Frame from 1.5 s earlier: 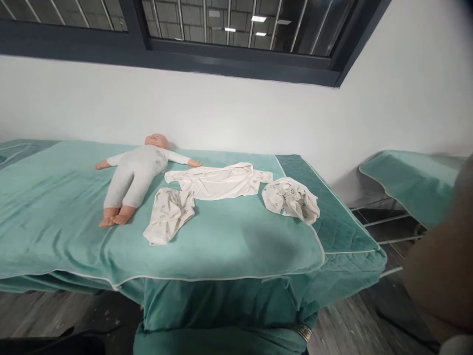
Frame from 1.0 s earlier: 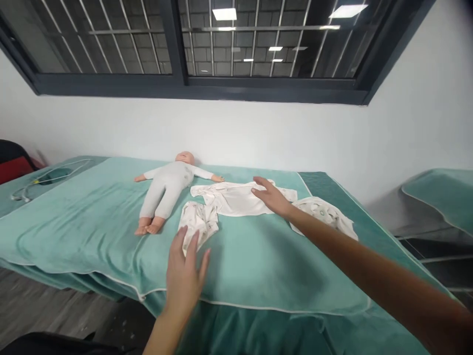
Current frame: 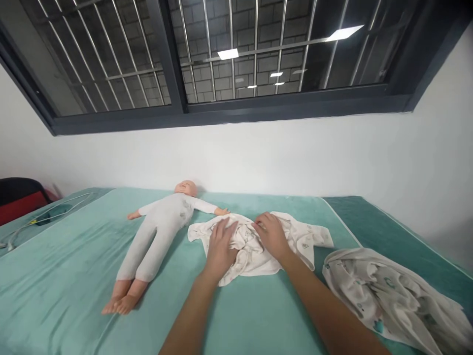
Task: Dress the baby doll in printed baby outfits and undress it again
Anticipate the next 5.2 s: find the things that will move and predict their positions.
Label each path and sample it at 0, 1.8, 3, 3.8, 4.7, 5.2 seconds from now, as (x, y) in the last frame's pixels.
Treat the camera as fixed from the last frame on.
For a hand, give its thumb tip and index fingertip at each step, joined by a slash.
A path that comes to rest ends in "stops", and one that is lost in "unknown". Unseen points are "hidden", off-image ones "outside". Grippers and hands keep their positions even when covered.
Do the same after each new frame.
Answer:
plain white baby shirt: (262, 251) (223, 275) hidden hidden outside outside
plain white baby pants: (241, 242) (204, 237) hidden outside hidden hidden
printed long-sleeve baby shirt: (392, 298) (392, 298) (392, 298) (392, 298) (392, 298) (424, 298)
left hand: (230, 249)/(237, 225) (203, 232)/(217, 227) unknown
right hand: (253, 225)/(254, 227) (218, 279)/(214, 243) (231, 276)/(226, 267) (236, 283)/(231, 277) (309, 281)/(306, 263) (350, 268)/(349, 254)

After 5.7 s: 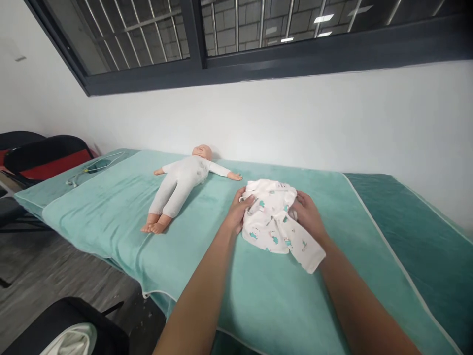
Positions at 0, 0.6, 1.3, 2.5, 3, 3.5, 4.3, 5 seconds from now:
printed long-sleeve baby shirt: (273, 219) (272, 226) (261, 240) (261, 236) (265, 243) (267, 248) (238, 289) (321, 337)
printed baby pants: hidden (278, 197) (278, 202) hidden (397, 264) (388, 279) (471, 340) (457, 312)
left hand: (254, 196)/(249, 188) (260, 204)/(253, 188) (248, 190)/(249, 190) (253, 198)/(251, 189) (245, 219)/(248, 212) (256, 227)/(251, 225) (227, 183)/(234, 171) (290, 210)/(288, 215)

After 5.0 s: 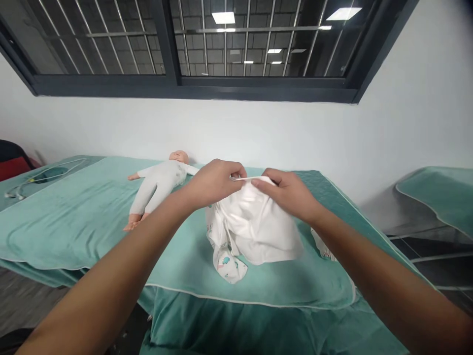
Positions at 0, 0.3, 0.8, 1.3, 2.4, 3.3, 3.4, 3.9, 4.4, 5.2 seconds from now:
printed long-sleeve baby shirt: (253, 223) (245, 195) (258, 205) (243, 207) (243, 215) (241, 212) (242, 209) (241, 207) stops
left hand: (244, 182)/(245, 188) (213, 177)/(224, 171) (210, 167)/(221, 161) (218, 172)/(222, 169) unknown
right hand: (254, 181)/(272, 192) (278, 181)/(296, 188) (298, 189)/(307, 194) (254, 176)/(249, 178) (294, 186)/(287, 187) (249, 197)/(253, 185) (249, 195)/(254, 184) (249, 188)/(254, 181) (249, 188)/(254, 183) (243, 196)/(248, 188)

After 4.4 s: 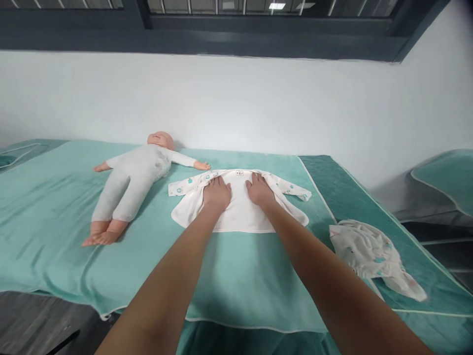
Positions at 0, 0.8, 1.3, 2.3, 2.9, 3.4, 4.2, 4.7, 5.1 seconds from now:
left hand: (228, 184)/(220, 177) (229, 193)/(223, 184) (230, 199)/(223, 188) (209, 202)/(213, 197) (214, 200)/(213, 197) (214, 201)/(217, 195) (216, 200)/(219, 198) stops
right hand: (249, 181)/(254, 173) (242, 190)/(248, 180) (245, 200)/(250, 188) (210, 179)/(215, 175) (211, 188)/(204, 183) (288, 179)/(297, 178) (303, 182)/(313, 177) (309, 186)/(313, 175) (272, 186)/(269, 179)

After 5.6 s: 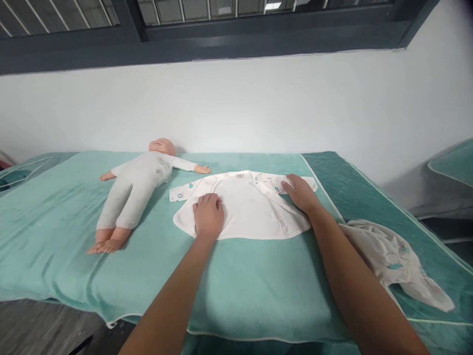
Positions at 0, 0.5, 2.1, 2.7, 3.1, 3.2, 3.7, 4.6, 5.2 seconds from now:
left hand: (217, 204)/(221, 203) (218, 204)/(221, 203) (289, 223)/(291, 220) (306, 235)/(299, 240) (307, 232)/(299, 238) (307, 232)/(299, 241) (298, 224)/(298, 228) (274, 211)/(278, 212) (222, 193)/(216, 182)
right hand: (283, 184)/(283, 180) (271, 181)/(274, 185) (282, 178)/(282, 180) (267, 192)/(263, 182) (275, 181)/(277, 175) (275, 181)/(278, 180) (280, 178)/(278, 173) (268, 204)/(271, 188) (269, 208)/(277, 190)

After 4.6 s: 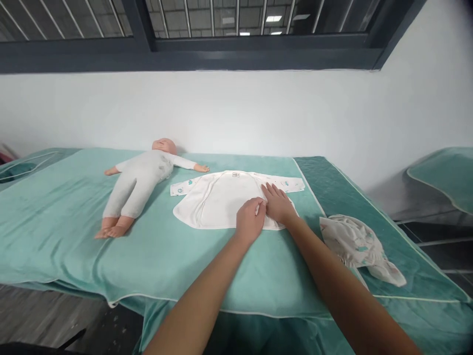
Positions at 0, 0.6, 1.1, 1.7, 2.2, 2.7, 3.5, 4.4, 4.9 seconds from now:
baby doll in white bodysuit: (145, 171) (145, 171) (145, 171) (145, 171) (147, 173) (158, 159) (238, 188) (245, 194) (245, 196)
printed long-sleeve baby shirt: (232, 199) (235, 201) (235, 201) (235, 201) (235, 201) (235, 201) (235, 201) (217, 210) (214, 210)
left hand: (263, 204)/(267, 206) (218, 189)/(214, 179) (220, 205)/(216, 193) (158, 206)/(156, 187) (127, 174)/(134, 175) (137, 159)/(150, 165) (218, 187)/(218, 187) (197, 183)/(198, 184) (192, 183)/(189, 184)
right hand: (260, 200)/(263, 186) (260, 203)/(268, 188) (262, 207)/(270, 195) (231, 218)/(240, 197) (161, 154)/(176, 155) (165, 136)/(176, 140) (237, 159)/(245, 152) (203, 175)/(210, 175) (207, 180)/(217, 179)

